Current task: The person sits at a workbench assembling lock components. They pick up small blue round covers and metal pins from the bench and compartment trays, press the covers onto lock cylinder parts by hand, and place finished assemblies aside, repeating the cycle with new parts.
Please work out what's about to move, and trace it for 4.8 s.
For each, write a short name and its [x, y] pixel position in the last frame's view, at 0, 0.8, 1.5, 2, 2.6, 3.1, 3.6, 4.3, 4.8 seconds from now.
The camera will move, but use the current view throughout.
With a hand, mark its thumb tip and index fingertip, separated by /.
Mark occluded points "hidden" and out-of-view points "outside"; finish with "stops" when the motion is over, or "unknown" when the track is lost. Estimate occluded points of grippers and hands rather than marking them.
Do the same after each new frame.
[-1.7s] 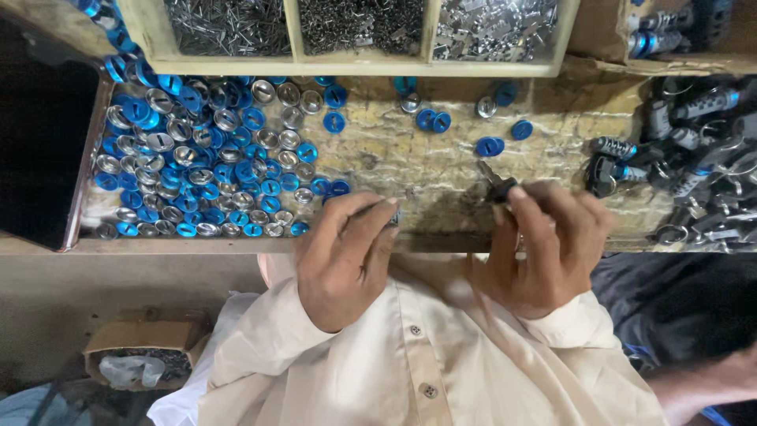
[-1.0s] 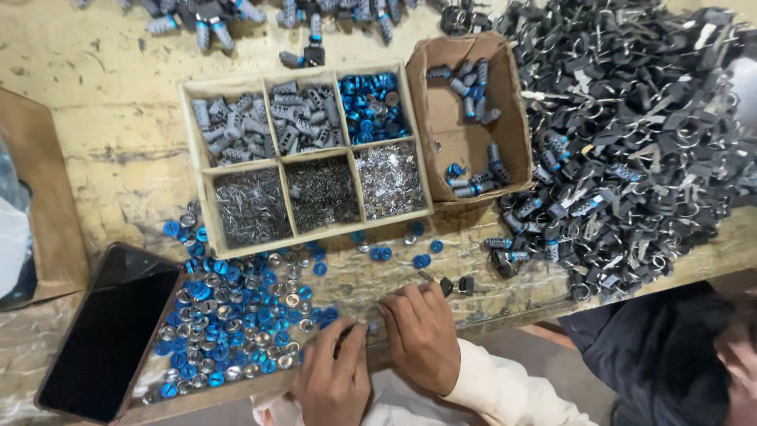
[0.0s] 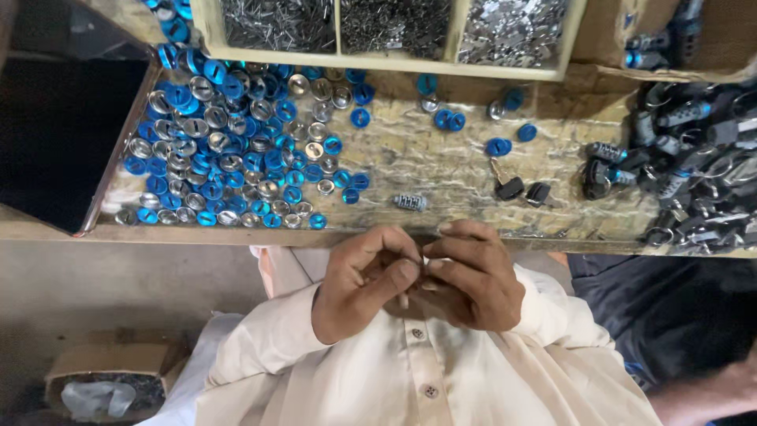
grey lock cylinder: [409, 202] [433, 262] [421, 282] hidden hidden hidden hidden hidden [413, 226]
left hand: [408, 266]/[413, 264] [392, 280]/[398, 278] [410, 286]/[403, 283] [448, 289]/[440, 259] [430, 257]/[429, 258] [414, 241]/[416, 237] [378, 222]/[375, 218] [384, 225]/[381, 216] [411, 237]/[404, 237]
right hand: [415, 285]/[440, 266] [434, 275]/[424, 249] [433, 295]/[431, 259] [448, 272]/[465, 256] outside [537, 24]/[543, 0] [430, 228]/[426, 190] [451, 221]/[446, 203] [454, 245]/[455, 217]

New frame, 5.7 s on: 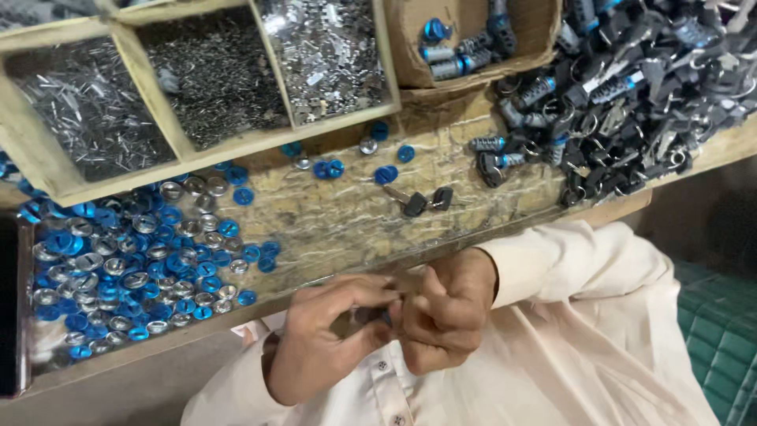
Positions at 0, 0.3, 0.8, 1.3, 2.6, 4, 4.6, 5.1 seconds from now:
pair of black-headed keys on a ring: [426, 202] [426, 202] [426, 202] [426, 202] [426, 202] [380, 290] [373, 280] [364, 277]
grey lock cylinder: [376, 316] [346, 326] [345, 284] hidden hidden hidden [327, 280] [324, 277]
blue round lock cover: [356, 303] [348, 320] [347, 277] [342, 282] hidden [328, 290] [334, 274] [339, 261]
black-headed key: hidden hidden outside [396, 285] hidden hidden hidden hidden
left hand: [383, 323]/[377, 296] [355, 317]/[354, 298] [347, 278]/[343, 261] [344, 283]/[339, 264] [359, 288]/[340, 258] [350, 287]/[320, 293] [348, 287]/[332, 273] [338, 285]/[328, 259]
right hand: [407, 312]/[418, 306] [524, 148]/[543, 101] outside [417, 275]/[412, 257] unknown

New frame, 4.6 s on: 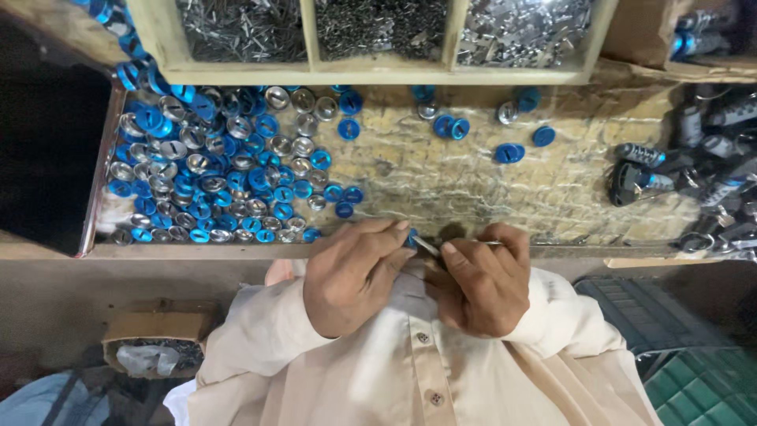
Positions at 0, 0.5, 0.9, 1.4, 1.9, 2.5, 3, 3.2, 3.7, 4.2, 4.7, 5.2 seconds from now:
pair of black-headed keys on a ring: [442, 254] [437, 249] [498, 228] [533, 180] stops
grey lock cylinder: [402, 241] [400, 238] [399, 235] [432, 293] [449, 269] [471, 252] [490, 238] [490, 238] [490, 238] [490, 238] [457, 290] [453, 283]
blue round lock cover: [410, 238] [418, 225] [474, 208] [487, 180] stops
left hand: [407, 250]/[400, 232] [398, 245]/[400, 216] [400, 250]/[394, 223] [406, 276]/[402, 235] [406, 278]/[391, 245] [454, 174]/[432, 160] [442, 154]/[417, 141] [437, 169]/[420, 156] [436, 297]/[436, 293] [425, 296]/[429, 294] [427, 292]/[433, 289] [424, 283]/[419, 281]
right hand: [437, 274]/[454, 250] [424, 260]/[431, 259] [489, 250]/[493, 224] [427, 301]/[429, 245] [458, 269]/[452, 240] [514, 195]/[541, 165] [490, 209]/[520, 178] [488, 210]/[518, 179] [459, 299]/[467, 282] [455, 300]/[464, 282] [466, 284]/[463, 259] [461, 280]/[461, 251]

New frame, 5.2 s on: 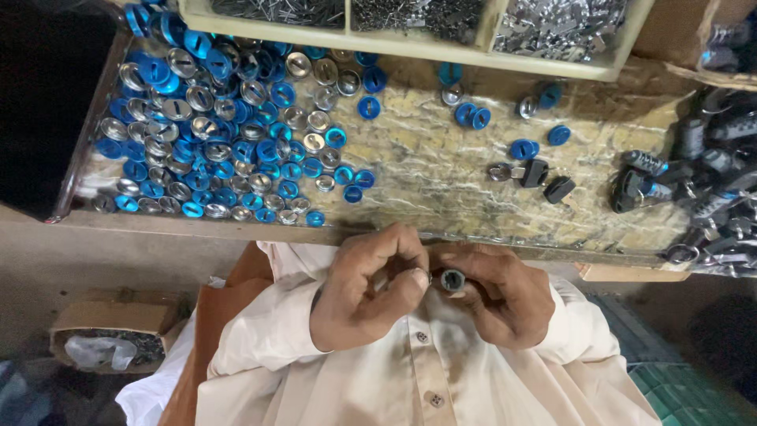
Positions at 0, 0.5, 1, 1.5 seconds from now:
grey lock cylinder: [452, 280] [440, 297] [443, 288] [449, 281]
right hand: [454, 280]/[456, 251] [451, 298]/[450, 272] [468, 293]/[450, 263] [463, 285]/[457, 259]

